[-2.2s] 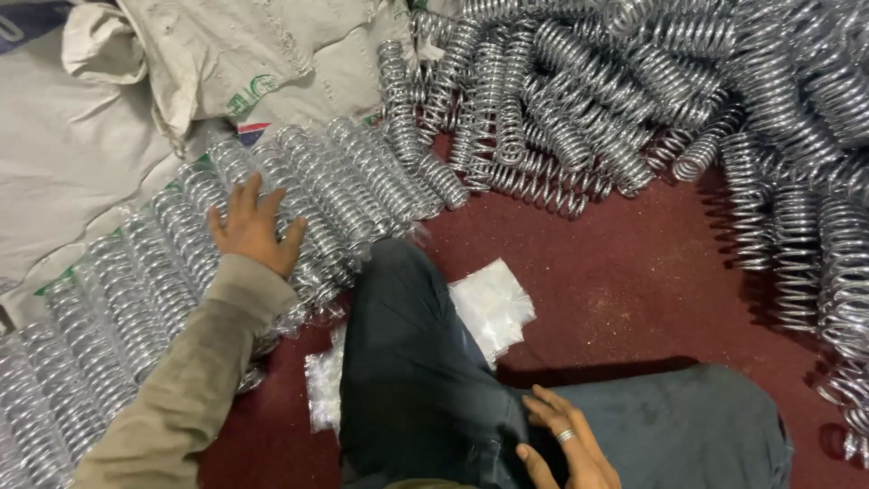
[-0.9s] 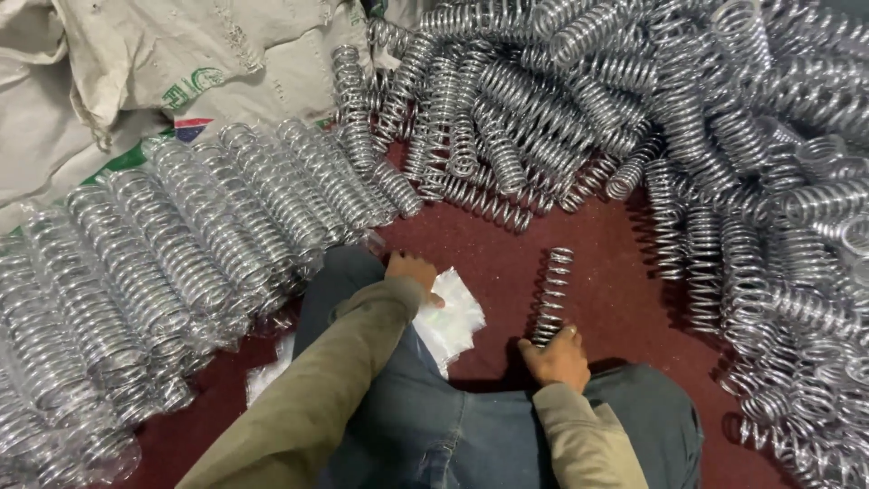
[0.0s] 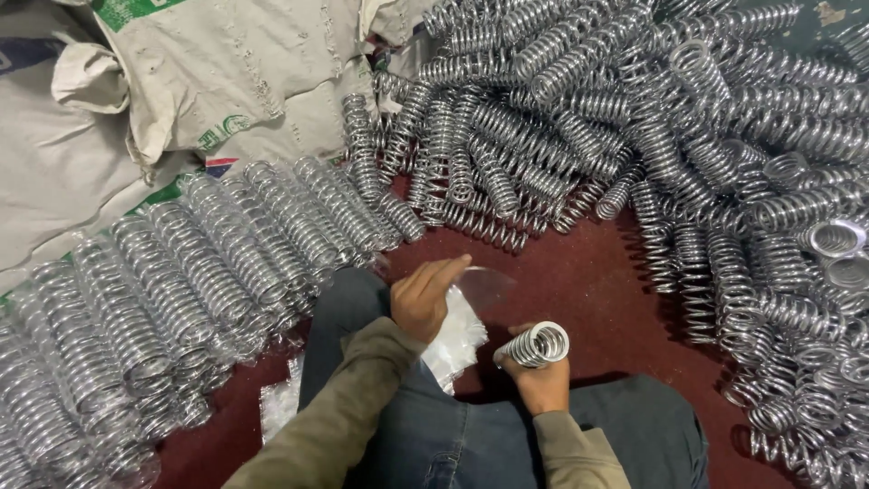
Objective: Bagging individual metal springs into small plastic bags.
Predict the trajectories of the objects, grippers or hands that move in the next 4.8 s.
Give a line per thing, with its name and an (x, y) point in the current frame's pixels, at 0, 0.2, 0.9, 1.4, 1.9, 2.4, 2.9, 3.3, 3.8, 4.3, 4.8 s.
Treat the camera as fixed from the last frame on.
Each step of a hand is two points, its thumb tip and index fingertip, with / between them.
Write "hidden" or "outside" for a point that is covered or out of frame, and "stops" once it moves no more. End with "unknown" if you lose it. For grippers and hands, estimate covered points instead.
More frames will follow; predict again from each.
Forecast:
chrome coil spring: (532, 348) (532, 348) (540, 346) (540, 346) (540, 346) (534, 351) (533, 363) (508, 318) (520, 369) (505, 374) (263, 184)
clear plastic bag: (475, 285) (501, 346) (538, 451) (519, 420) (535, 356) (534, 346) (534, 365) (510, 321) (523, 375) (509, 377) (263, 185)
left hand: (431, 276)/(466, 262) (469, 329)/(496, 326) (539, 403)/(538, 406) (533, 338)/(535, 347) (509, 331)/(512, 341) (495, 338)/(487, 345) (507, 372)/(521, 341) (517, 368)/(496, 323) (542, 382)/(531, 389) (493, 405)/(471, 373) (309, 242)/(238, 178)
right hand: (498, 357)/(517, 334) (542, 355)/(576, 311) (571, 405)/(573, 411) (571, 353)/(569, 362) (545, 345)/(538, 347) (530, 345)/(540, 337) (534, 396)/(531, 385) (515, 380)/(520, 334) (529, 387)/(532, 390) (541, 408)/(522, 368) (420, 448)/(413, 405)

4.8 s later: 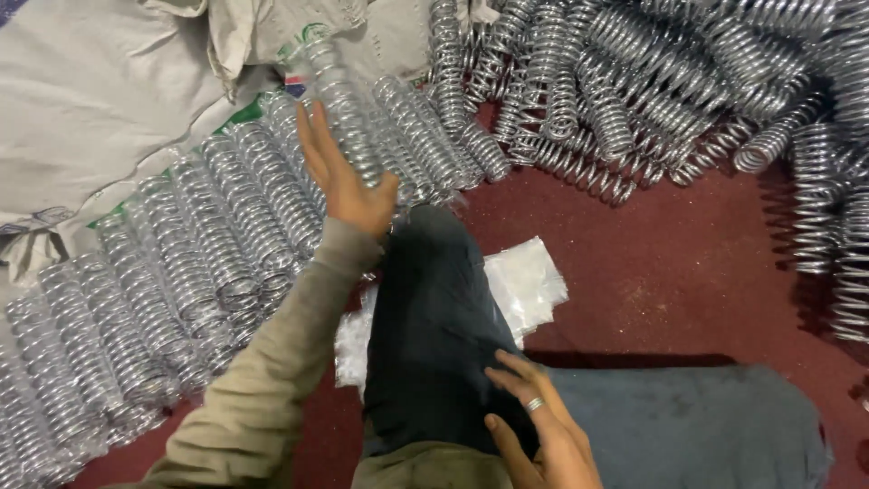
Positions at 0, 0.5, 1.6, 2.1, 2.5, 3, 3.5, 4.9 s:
chrome coil spring: (342, 111) (338, 125) (345, 141) stops
clear plastic bag: (342, 111) (338, 126) (345, 141) stops
chrome coil spring: (584, 171) (584, 171) (623, 275) (598, 316) (613, 308) stops
clear plastic bag: hidden hidden hidden (517, 245) (550, 289) (605, 447) (582, 391) (616, 303)
left hand: (388, 179)/(316, 103) (395, 207)/(385, 169) (504, 255)/(503, 249) (500, 243)/(497, 237) (553, 267)/(568, 260) (619, 387)/(625, 371) (589, 304)/(594, 318) (555, 306)/(569, 289)
right hand: (493, 416)/(489, 371) (594, 302)/(589, 285) (631, 293)/(655, 299) (595, 328)/(617, 330) (611, 338)/(673, 302) (640, 381)/(659, 386) (637, 350)/(629, 356) (612, 331)/(613, 329)

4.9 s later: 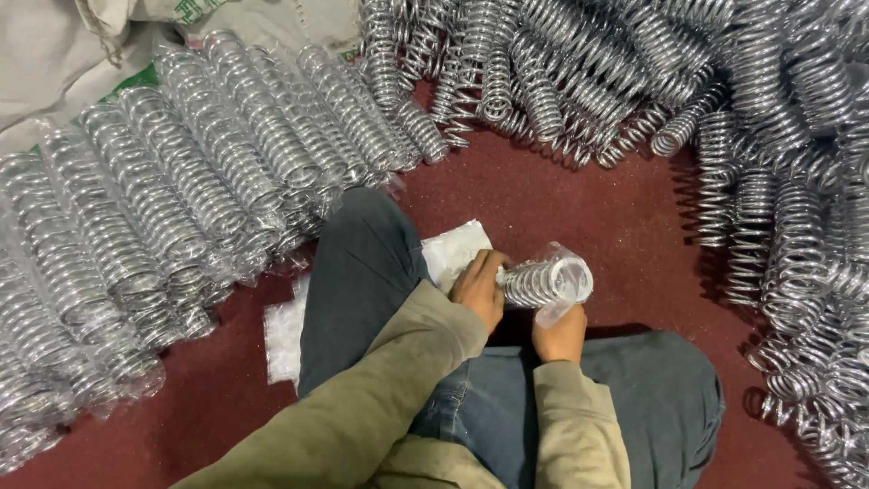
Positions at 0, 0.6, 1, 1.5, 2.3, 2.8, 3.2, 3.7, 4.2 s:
chrome coil spring: (546, 281) (524, 244) (539, 341) (529, 346) (534, 361) (529, 369) (428, 306) outside (49, 254)
clear plastic bag: (550, 281) (527, 233) (544, 344) (538, 346) (535, 361) (529, 369) (429, 306) outside (49, 254)
left hand: (493, 286)/(506, 270) (525, 290)/(500, 263) (538, 368)/(538, 311) (542, 375)/(547, 308) (550, 373)/(561, 360) (553, 444)/(545, 352) (417, 322)/(433, 285) outside (358, 269)/(364, 256)
right hand: (547, 308)/(547, 305) (490, 328)/(541, 275) (627, 300)/(598, 299) (576, 327)/(567, 332) (524, 385)/(541, 377) (556, 386)/(540, 346) (437, 395)/(413, 359) (422, 439)/(412, 395) (456, 290)/(445, 274)

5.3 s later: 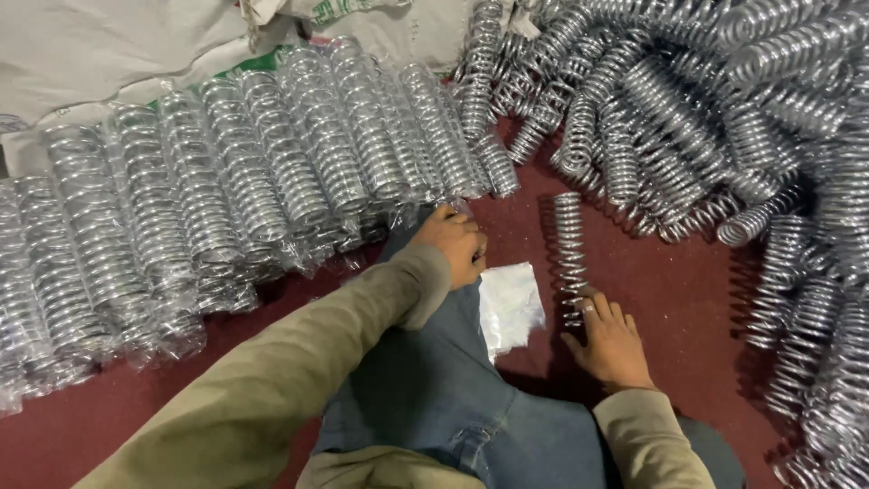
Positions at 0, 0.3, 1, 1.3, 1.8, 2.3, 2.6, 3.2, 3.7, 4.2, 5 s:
chrome coil spring: (570, 258) (593, 311) (594, 342) (601, 337) (601, 337) (601, 337) (601, 337) (589, 338) (606, 292) (625, 374) (542, 242)
clear plastic bag: hidden hidden (571, 299) (579, 467) (546, 470) (622, 398) (597, 343) (596, 321) (611, 290) (624, 374) (544, 243)
left hand: (483, 256)/(473, 256) (504, 291)/(489, 265) (549, 261)/(570, 249) (562, 364)/(598, 373) (570, 405)/(568, 420) (614, 317)/(606, 331) (564, 305)/(554, 321) (537, 320)/(543, 308) (580, 344)/(555, 306) (606, 373)/(639, 365) (521, 270)/(560, 260)
right hand: (565, 342)/(579, 312) (569, 348)/(600, 334) (628, 344)/(674, 333) (679, 392)/(670, 389) (624, 415)/(614, 431) (660, 336)/(652, 340) (613, 333)/(600, 334) (585, 349)/(588, 336) (545, 365)/(583, 330) (607, 385)/(597, 388) (603, 421)/(625, 406)

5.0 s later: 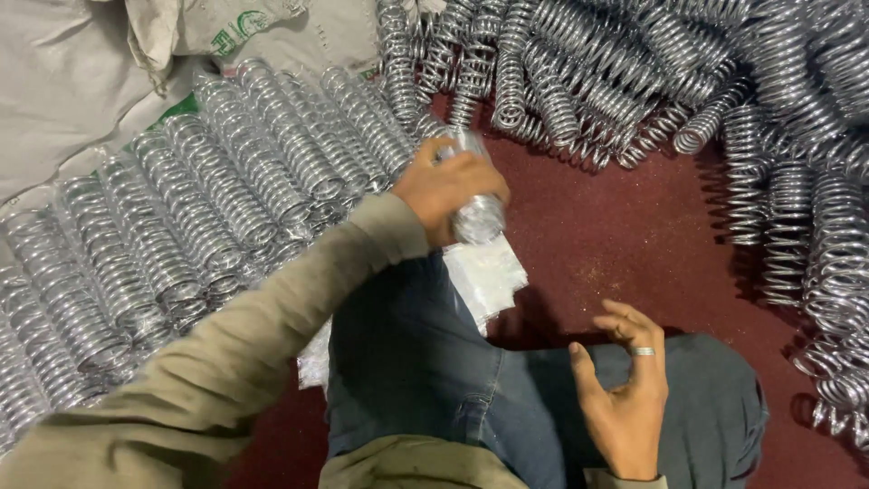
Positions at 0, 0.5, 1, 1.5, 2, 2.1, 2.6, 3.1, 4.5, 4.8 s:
chrome coil spring: (470, 187) (383, 150) (398, 127) stops
clear plastic bag: (470, 187) (383, 150) (398, 127) stops
chrome coil spring: (398, 65) (398, 65) (400, 41) (626, 244) (578, 285) (579, 280) (595, 279) (595, 279) (577, 292) (561, 300)
clear plastic bag: hidden hidden hidden hidden (477, 242) (475, 229) (603, 342) (547, 387) (578, 281) (560, 293)
left hand: (477, 227)/(506, 205) (364, 143)/(393, 135) (417, 97)/(379, 64) (543, 216)/(550, 213) (463, 237)/(462, 233) (464, 226)/(462, 228) (591, 245)/(621, 258) (574, 378)/(582, 370) (533, 274)/(530, 277) (543, 316)/(541, 278)
right hand: (578, 344)/(594, 323) (566, 363)/(577, 339) (563, 360)/(568, 340) (610, 214)/(645, 194) (534, 269)/(564, 260) (532, 275)/(578, 248) (688, 290)/(679, 288) (621, 346)/(604, 357) (581, 311)/(591, 287) (559, 334)/(564, 312)

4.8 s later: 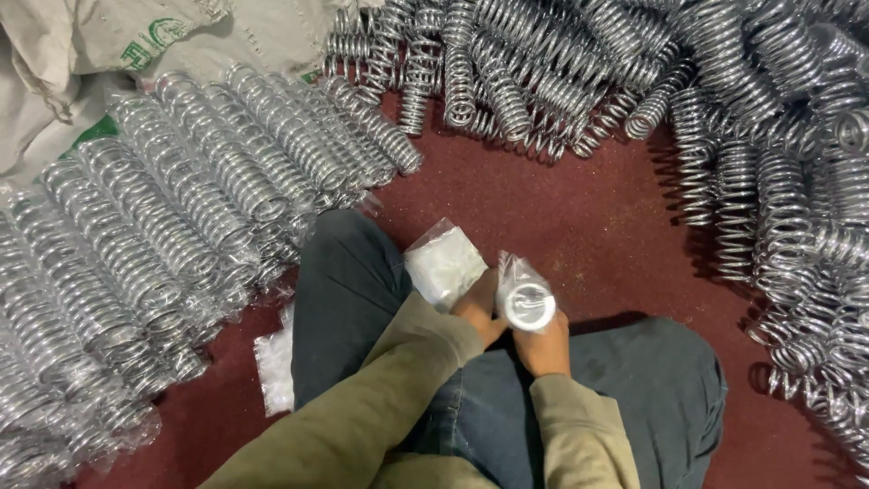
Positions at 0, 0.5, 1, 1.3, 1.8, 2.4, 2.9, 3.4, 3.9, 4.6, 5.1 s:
chrome coil spring: (525, 299) (509, 285) (520, 377) (514, 388) (465, 319) (243, 106) (251, 115) stops
clear plastic bag: (524, 292) (509, 285) (519, 378) (513, 389) (465, 320) (243, 106) (251, 115) stops
chrome coil spring: (502, 92) (502, 92) (502, 92) (502, 92) (502, 92) (502, 92) (497, 81) (511, 140) (480, 154) (482, 175) (548, 262)
chrome coil spring: hidden hidden hidden hidden hidden hidden hidden (508, 187) (508, 187) (506, 213) (506, 229)
left hand: (509, 316)/(504, 277) (514, 347)/(499, 280) (559, 368)/(554, 366) (542, 410)/(550, 362) (472, 340)/(490, 354) (329, 192)/(315, 155) (402, 254)/(397, 253) (402, 241)/(394, 244) (401, 240)/(394, 242) (473, 238)/(457, 215) (463, 202)/(429, 169)
right hand: (529, 329)/(533, 305) (517, 329)/(516, 285) (521, 375)/(542, 358) (518, 381)/(539, 335) (478, 399)/(491, 335) (477, 386)/(478, 344) (494, 132)/(519, 91) (540, 180)/(546, 187) (459, 216)/(522, 181) (478, 221)/(510, 218) (514, 295)/(544, 286)

